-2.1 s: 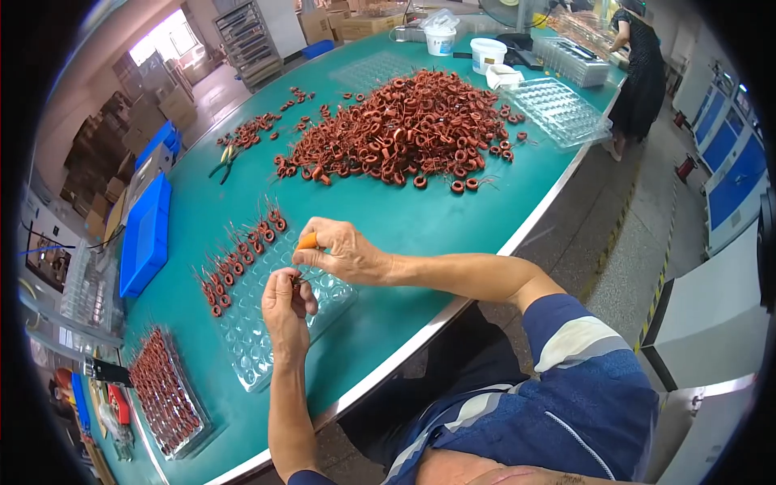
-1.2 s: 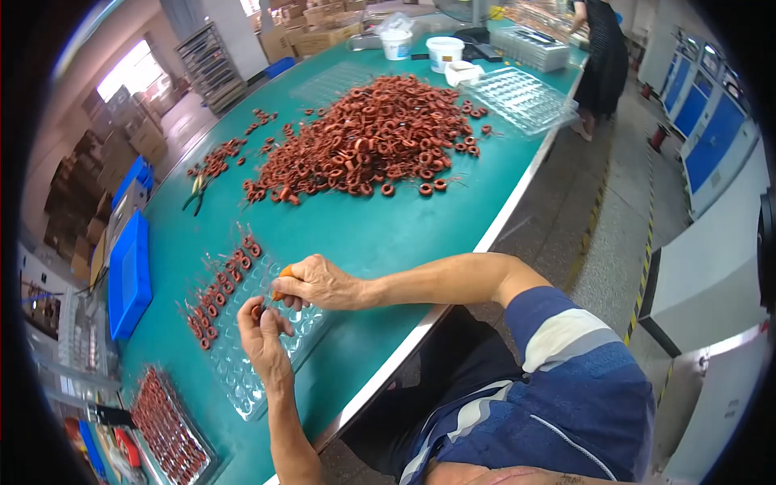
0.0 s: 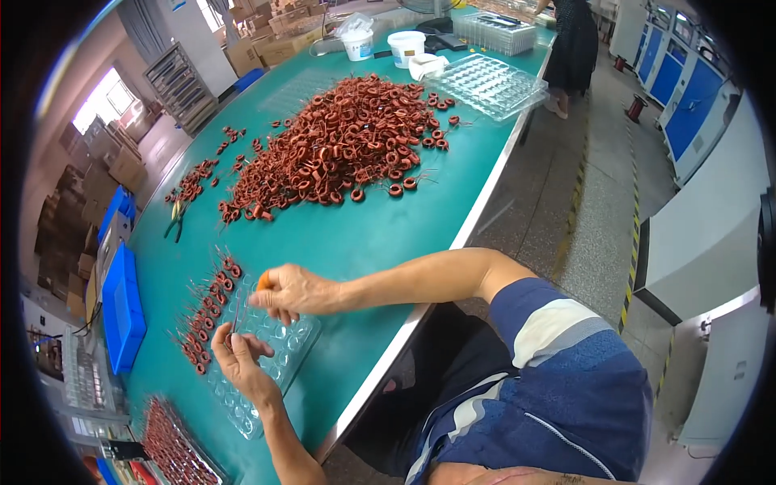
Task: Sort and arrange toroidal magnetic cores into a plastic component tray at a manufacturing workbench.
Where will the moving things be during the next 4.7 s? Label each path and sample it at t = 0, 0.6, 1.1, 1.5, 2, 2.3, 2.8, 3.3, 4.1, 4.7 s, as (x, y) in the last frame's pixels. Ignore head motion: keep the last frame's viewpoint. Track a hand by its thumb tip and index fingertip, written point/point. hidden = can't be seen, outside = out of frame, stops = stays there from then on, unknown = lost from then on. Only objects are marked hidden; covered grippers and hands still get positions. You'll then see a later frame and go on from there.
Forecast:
red wire-wound toroidal core: (230, 341) (270, 336) (254, 328) (257, 325) (259, 324) (273, 325) (199, 347) (209, 353) stops
red wire-wound toroidal core: hidden hidden hidden hidden hidden hidden hidden hidden (253, 191) (251, 329)
left hand: (235, 336)/(234, 324) (279, 336)/(268, 329) (259, 326)/(258, 307) (258, 324)/(265, 304) (259, 321)/(270, 314) (272, 316)/(277, 309) (302, 320)/(296, 311) (300, 318)/(299, 311) (273, 322)/(271, 309) (244, 328)/(256, 318)
right hand: (252, 298)/(260, 304) (272, 323)/(278, 324) (267, 301)/(273, 306) (260, 309)/(268, 305) (264, 286)/(265, 286) (268, 306)/(267, 300) (195, 321)/(197, 319) (276, 224)/(269, 219) (250, 190)/(242, 186) (250, 306)/(249, 302)

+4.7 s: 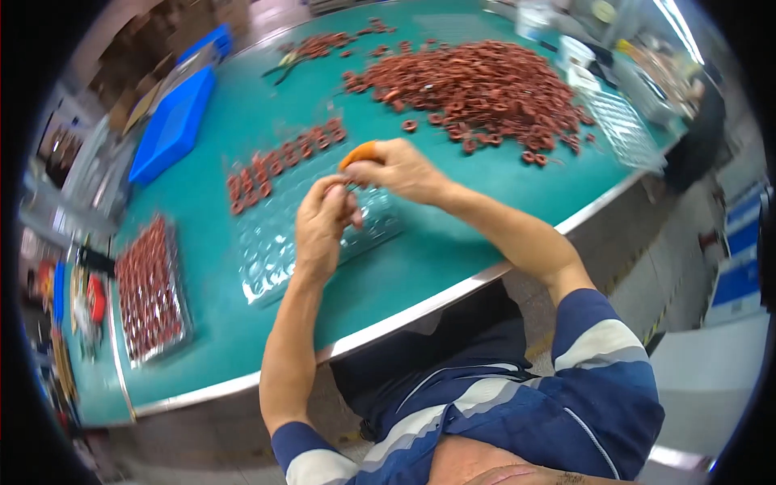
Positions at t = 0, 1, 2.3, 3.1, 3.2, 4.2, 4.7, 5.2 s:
red wire-wound toroidal core: (346, 183) (330, 183) (356, 184) (356, 195) (358, 196) (353, 186) (345, 183) (357, 180)
left hand: (342, 177)/(357, 176) (345, 183)/(345, 171) (353, 181)/(362, 177) (368, 196)/(361, 181) (372, 200)/(363, 183) (355, 181)/(366, 175) stops
right hand: (364, 160)/(359, 157) (365, 161)/(361, 176) (375, 161)/(375, 168) (373, 173)/(376, 188) (374, 174)/(376, 189) (379, 153)/(374, 164) (381, 155)/(382, 153) (360, 159)/(359, 142)

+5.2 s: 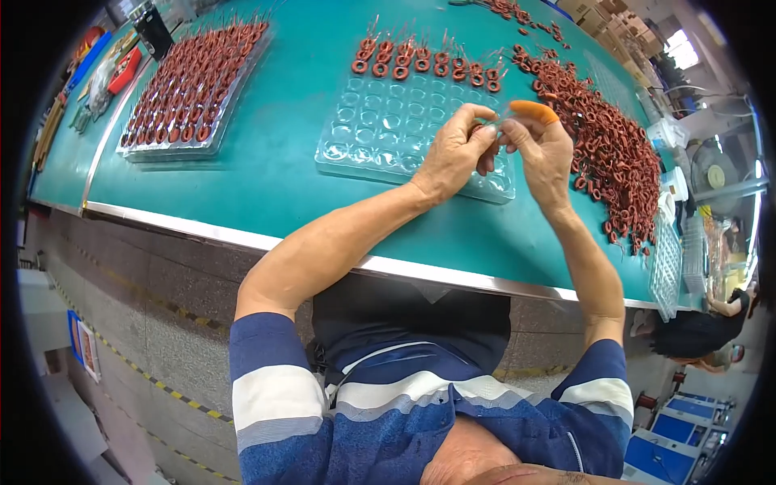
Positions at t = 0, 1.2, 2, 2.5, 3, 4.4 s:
red wire-wound toroidal core: (495, 133) (423, 79) stops
red wire-wound toroidal core: hidden (533, 128) (504, 142) (491, 124) (483, 131) (487, 129)
left hand: (490, 128)/(492, 124) (480, 129)/(479, 126) (493, 147)/(500, 135) (482, 120)/(486, 120) (475, 136)/(478, 127) (489, 134)/(485, 124)
right hand: (509, 119)/(513, 106) (528, 136)/(533, 115) (517, 145)/(524, 146) (507, 136)/(492, 137) (513, 138)/(500, 139) (519, 135)/(505, 139)

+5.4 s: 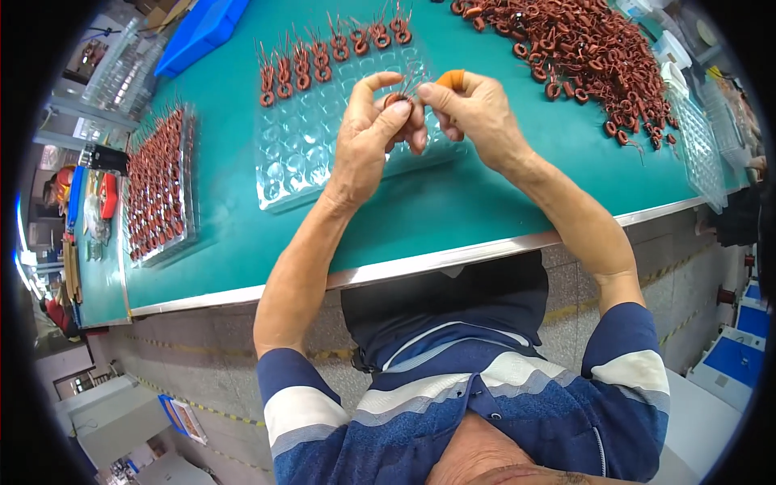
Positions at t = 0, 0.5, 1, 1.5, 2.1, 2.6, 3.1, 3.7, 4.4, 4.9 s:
red wire-wound toroidal core: (396, 103) (415, 104) (408, 96) (380, 93) (340, 66) stops
red wire-wound toroidal core: hidden hidden hidden hidden hidden hidden outside (406, 94) (429, 91) (375, 97)
left hand: (400, 97)/(405, 85) (417, 104)/(414, 102) (408, 95)/(415, 99) (406, 93)/(406, 91) (419, 110)/(415, 96) (423, 111)/(422, 101) (415, 101)/(416, 92) (391, 85)/(411, 85) (423, 103)/(424, 86) (380, 92)/(382, 86)
right hand: (422, 87)/(427, 99) (436, 78)/(425, 87) (447, 65)/(445, 69) (405, 60)/(401, 61) (345, 52)/(339, 33) (483, 17)/(471, 10) outside (434, 80)/(437, 33) (437, 89)/(435, 84) (410, 81)/(405, 87)

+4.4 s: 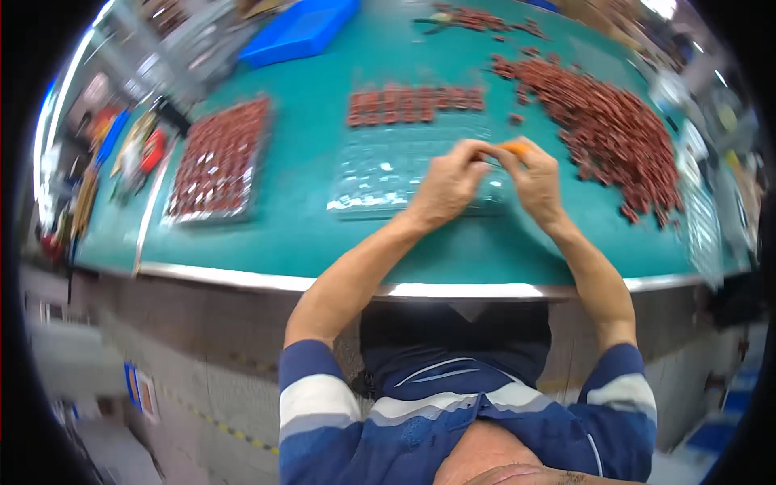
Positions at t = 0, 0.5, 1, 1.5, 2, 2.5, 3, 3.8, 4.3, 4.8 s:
red wire-wound toroidal core: (483, 155) (456, 151) (452, 153) (447, 153) (471, 171) (472, 156) (461, 155) (472, 158) (466, 150) (462, 128)
left hand: (477, 164)/(479, 150) (447, 147)/(448, 143) (445, 146)/(447, 138) (454, 157)/(455, 145) (458, 156)/(467, 176) (463, 157)/(471, 156) (458, 154)/(461, 146) (463, 154)/(468, 149) (455, 150)/(467, 155) (472, 162)/(470, 152)
right hand: (490, 154)/(487, 151) (471, 144)/(464, 148) (465, 149)/(454, 163) (471, 155)/(470, 155) (471, 153)/(469, 155) (481, 153)/(481, 151) (477, 147)/(471, 161) (482, 152)/(478, 163) (485, 144)/(484, 143) (483, 111)/(481, 106)

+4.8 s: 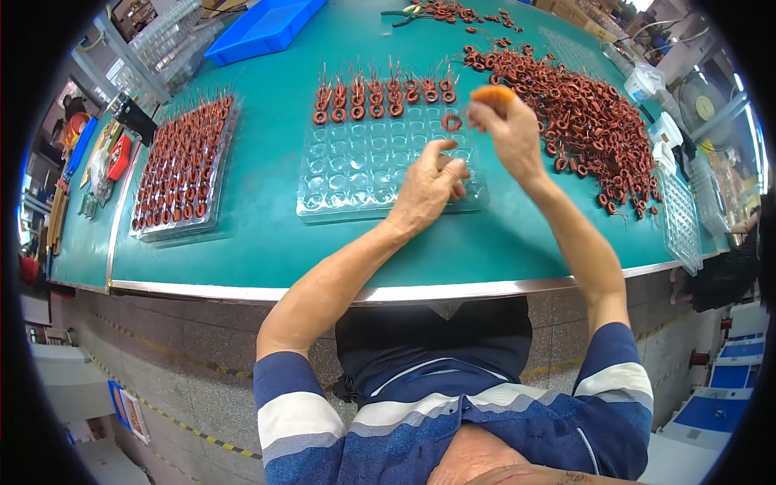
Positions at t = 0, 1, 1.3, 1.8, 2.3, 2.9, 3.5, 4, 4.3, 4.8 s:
red wire-wound toroidal core: (451, 122) (416, 111) stops
red wire-wound toroidal core: hidden (489, 150) (439, 160) (468, 155) (426, 139) (439, 147) (455, 143) (457, 160) stops
left hand: (458, 158)/(454, 147) (457, 157)/(458, 149) (442, 141)/(459, 154) (466, 153)/(469, 154) (443, 146)/(443, 137) (448, 147)/(447, 147) (447, 145)/(450, 134) (457, 148)/(465, 158) (463, 168)/(463, 159) (463, 158)/(465, 160)
right hand: (471, 105)/(468, 100) (491, 157)/(485, 128) (462, 187)/(453, 133) (480, 151)/(474, 148) (462, 149)/(467, 152) (469, 150)/(469, 159) (477, 139)/(462, 152) (487, 136)/(477, 144) (479, 137)/(475, 148) (481, 136)/(474, 141)

